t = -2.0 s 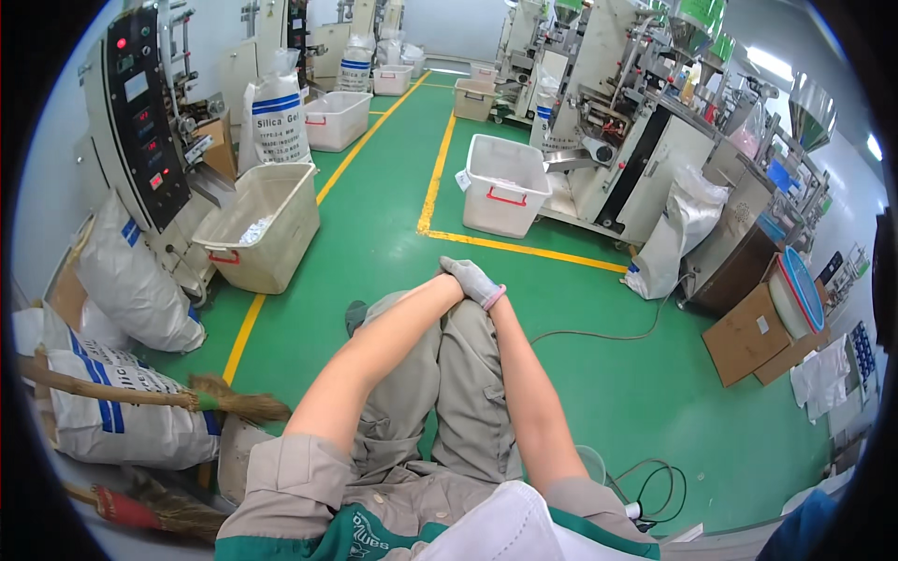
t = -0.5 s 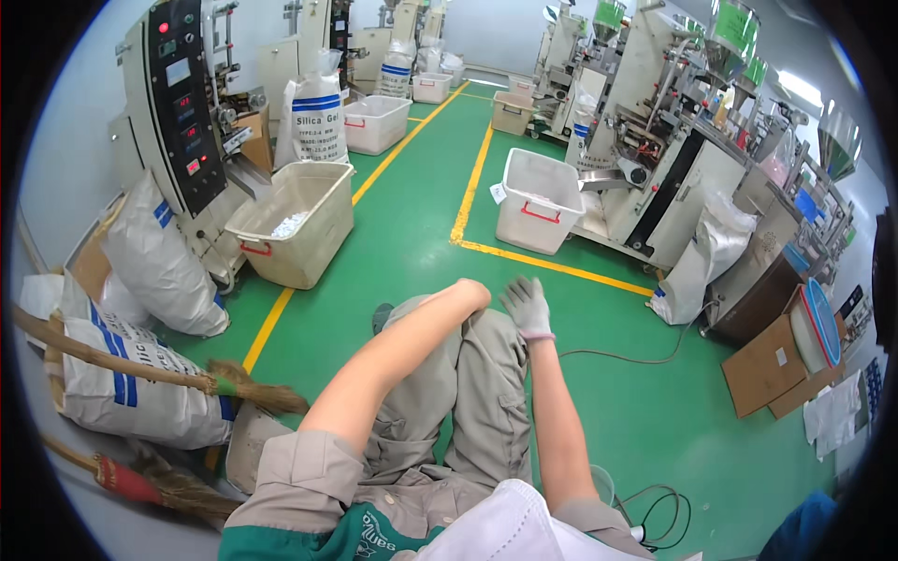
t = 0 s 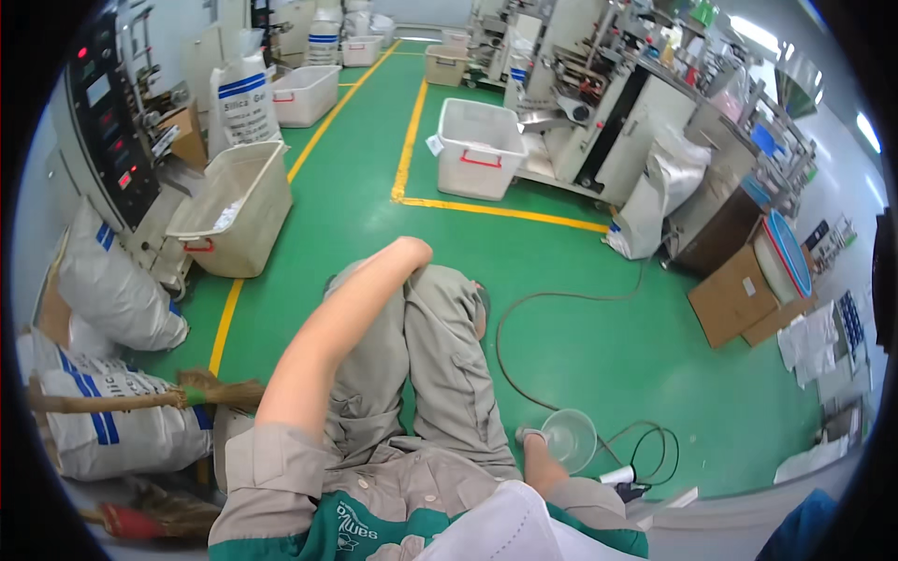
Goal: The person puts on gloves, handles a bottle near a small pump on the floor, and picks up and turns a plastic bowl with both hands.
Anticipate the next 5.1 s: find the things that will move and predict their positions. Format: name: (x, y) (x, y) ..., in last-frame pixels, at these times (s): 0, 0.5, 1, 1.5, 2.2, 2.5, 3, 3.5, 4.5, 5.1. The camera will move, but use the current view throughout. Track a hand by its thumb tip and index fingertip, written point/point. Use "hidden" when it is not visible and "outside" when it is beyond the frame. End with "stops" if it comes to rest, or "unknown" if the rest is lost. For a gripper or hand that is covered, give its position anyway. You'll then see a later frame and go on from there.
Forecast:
clear plastic bowl: (568, 439) (577, 408) (537, 277) (142, 149) (420, 249) (425, 184) (403, 204) (393, 253) (428, 172) (417, 186)
left hand: (411, 270)/(414, 268) (431, 266)/(431, 263) (413, 282)/(410, 279) (430, 280)/(423, 276) (426, 256)/(405, 256) (414, 196)/(396, 180) (393, 202)/(383, 191) (396, 228)/(380, 236) (392, 162)/(407, 168) (391, 173)/(385, 192)
right hand: (523, 427)/(531, 428) (545, 411)/(552, 406) (570, 263)/(568, 265) (146, 177)/(190, 62) (479, 221)/(491, 223) (472, 198)/(482, 181) (483, 201)/(491, 182) (472, 239)/(478, 246) (477, 194)/(481, 198) (469, 193)/(468, 203)

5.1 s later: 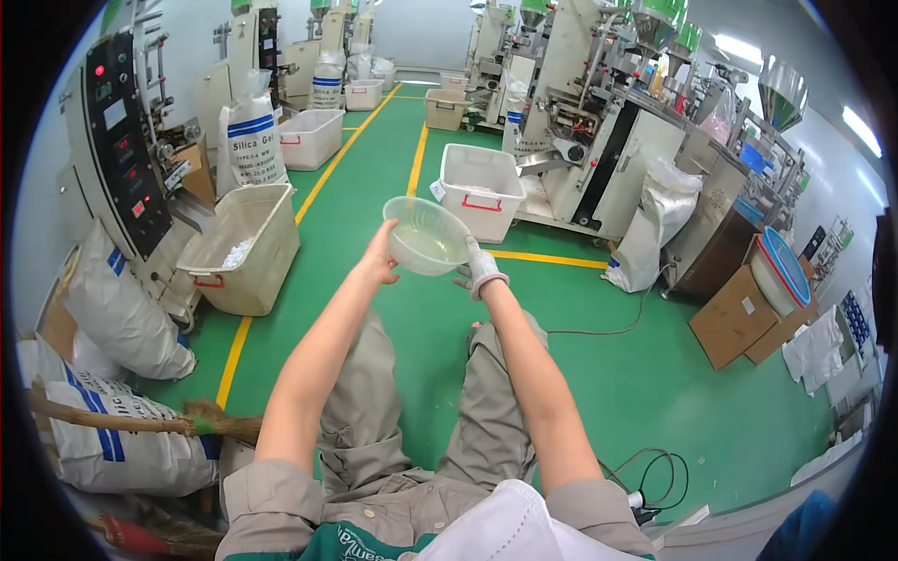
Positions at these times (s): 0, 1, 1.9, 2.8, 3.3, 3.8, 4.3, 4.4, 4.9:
clear plastic bowl: (427, 236) (433, 218) (438, 225) (432, 241) (427, 214) (435, 232) (431, 219) (429, 216) (432, 195)
left hand: (396, 220)/(389, 238) (402, 228)/(387, 223) (399, 244)/(397, 246) (399, 241)/(395, 249) (398, 230)/(394, 235) (399, 253)/(396, 262) (397, 234)/(395, 240) (399, 237)/(396, 246) (398, 228)/(395, 239)

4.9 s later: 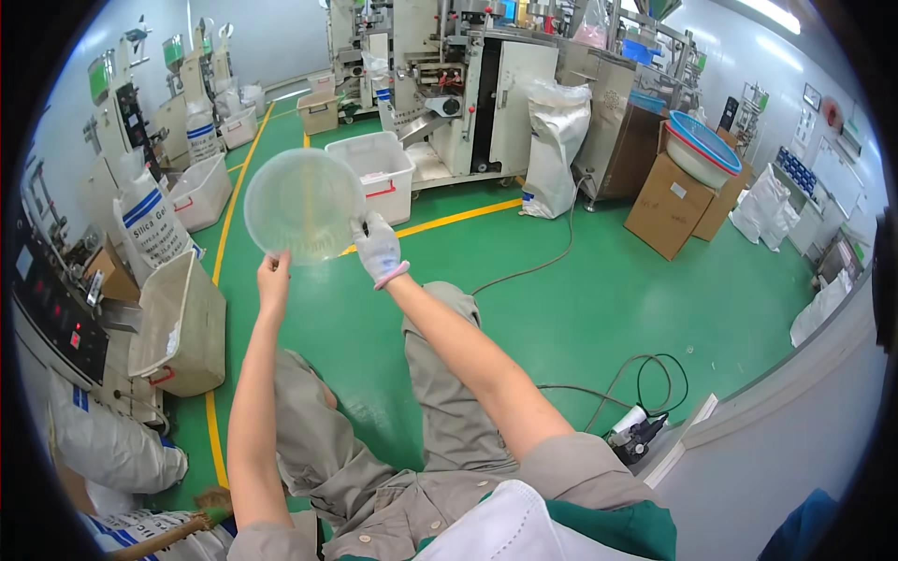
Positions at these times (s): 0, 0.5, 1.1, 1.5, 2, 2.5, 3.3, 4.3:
clear plastic bowl: (305, 206) (317, 223) (309, 214) (324, 217) (328, 192) (339, 217) (363, 229) (317, 205)
left hand: (286, 253)/(289, 263) (295, 259)/(299, 270) (281, 256)/(282, 260) (296, 255)/(300, 266) (305, 244)/(306, 256) (301, 251)/(306, 255) (311, 240)/(315, 233) (299, 252)/(303, 255)
right hand: (353, 224)/(362, 226) (356, 228)/(362, 234) (346, 229)/(349, 229) (356, 228)/(362, 243) (367, 215)/(369, 221) (363, 222)/(367, 227) (394, 225)/(394, 207) (353, 225)/(355, 230)

